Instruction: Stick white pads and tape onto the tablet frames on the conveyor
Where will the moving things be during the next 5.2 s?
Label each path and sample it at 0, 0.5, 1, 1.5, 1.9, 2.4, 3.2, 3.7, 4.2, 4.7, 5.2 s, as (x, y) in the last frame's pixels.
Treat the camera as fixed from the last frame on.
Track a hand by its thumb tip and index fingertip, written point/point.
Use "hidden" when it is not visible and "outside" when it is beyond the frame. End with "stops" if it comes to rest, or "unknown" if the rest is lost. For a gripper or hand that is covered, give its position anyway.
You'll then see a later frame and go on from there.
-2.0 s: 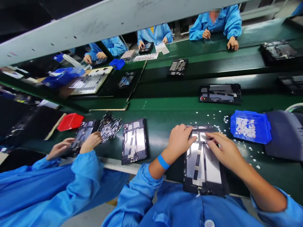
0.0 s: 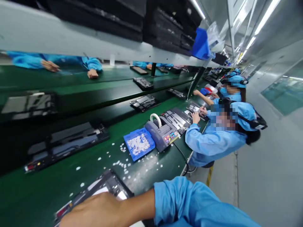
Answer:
black tablet frame with silver panels: (102, 199) outside outside outside outside outside outside outside outside outside outside
small piece of tape: hidden hidden hidden hidden hidden hidden hidden hidden hidden (172, 148) outside
right hand: outside (148, 142)/(146, 145) outside outside (112, 186)/(112, 187) (70, 226)/(82, 225) (74, 225)/(86, 221) (95, 221)/outside (152, 179)/(151, 179) (171, 147)/(175, 148) outside

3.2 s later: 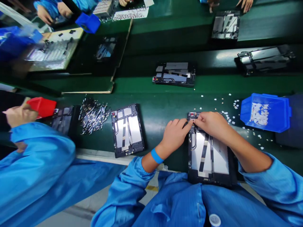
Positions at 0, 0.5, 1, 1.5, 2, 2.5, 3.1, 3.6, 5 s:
small piece of tape: hidden hidden hidden outside (217, 137) (197, 120) stops
left hand: (187, 128)/(192, 121) (184, 124)/(192, 121) (186, 123)/(192, 117) (188, 121)/(187, 113) (221, 140)/(218, 134) (192, 124)/(194, 126) (190, 132)/(193, 131) (194, 121)/(195, 123) (192, 122)/(194, 120)
right hand: (196, 121)/(200, 125) (204, 129)/(193, 126) (272, 153)/(268, 151) outside (221, 141)/(216, 141) (208, 126)/(200, 122) (206, 126)/(198, 121) stops

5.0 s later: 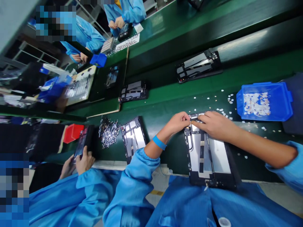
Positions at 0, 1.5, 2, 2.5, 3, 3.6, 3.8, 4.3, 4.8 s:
black tablet frame with silver panels: (208, 151) (129, 146) (129, 146) (129, 146) (129, 146) (129, 146) hidden hidden hidden
black tablet frame with silver panels: (199, 66) (174, 70) (204, 137) (208, 147) (211, 156) stops
left hand: (188, 124)/(189, 122) (123, 148)/(116, 138) (182, 131)/(181, 123) (191, 143)/(188, 128) (190, 128)/(192, 125) (190, 130)/(192, 128) (196, 136)/(194, 128) (191, 133)/(193, 132) (192, 133)/(193, 133)
right hand: (202, 125)/(192, 122) (183, 51)/(182, 55) (226, 176)/(212, 152) (231, 162)/(228, 143) (225, 149)/(220, 135) (195, 129)/(194, 131) (196, 129)/(196, 131) (196, 131)/(195, 131) (205, 126)/(204, 130)

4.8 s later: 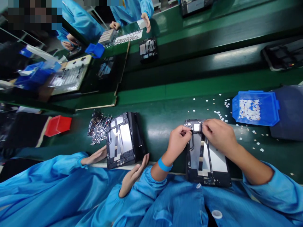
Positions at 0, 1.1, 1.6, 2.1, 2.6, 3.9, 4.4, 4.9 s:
left hand: (190, 132)/(191, 132) (186, 132)/(187, 132) (187, 134)/(190, 135) (187, 133)/(189, 134) (182, 131)/(185, 127) (184, 132)/(189, 126) (181, 130)/(188, 125) (179, 128)/(184, 124)
right hand: (203, 126)/(202, 130) (192, 129)/(191, 131) (195, 130)/(195, 134) (219, 121)/(218, 121) (195, 123)/(197, 127) (193, 123)/(197, 128) (199, 131)/(191, 129) (203, 129)/(192, 129)

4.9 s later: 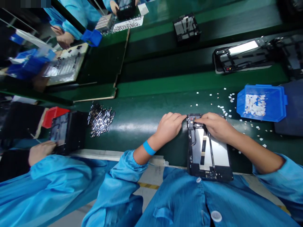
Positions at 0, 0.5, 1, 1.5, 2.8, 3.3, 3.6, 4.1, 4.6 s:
small piece of tape: hidden outside outside (212, 132) (196, 118) (196, 118) (195, 118) (198, 116) (197, 116)
left hand: (181, 122)/(186, 118) (184, 120)/(192, 115) (181, 121)/(185, 115) (211, 131)/(207, 132) (190, 127)/(191, 126) (189, 127)/(191, 128) (192, 120)/(192, 122) (195, 117)/(196, 119) (194, 117)/(195, 119)
right hand: (206, 123)/(195, 123) outside outside (211, 134)/(209, 137) (208, 121)/(198, 117) stops

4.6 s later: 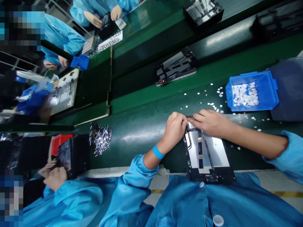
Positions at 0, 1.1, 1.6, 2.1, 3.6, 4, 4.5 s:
black tablet frame with silver panels: (208, 149) (205, 150) (162, 146) (126, 143) stops
black tablet frame with silver panels: (176, 67) (176, 67) (176, 67) hidden (205, 159) (209, 162) (205, 161)
left hand: (184, 121)/(186, 123) (182, 134)/(178, 122) unknown
right hand: (197, 123)/(189, 120) (221, 128)/(214, 121) (179, 102)/(178, 99) unknown

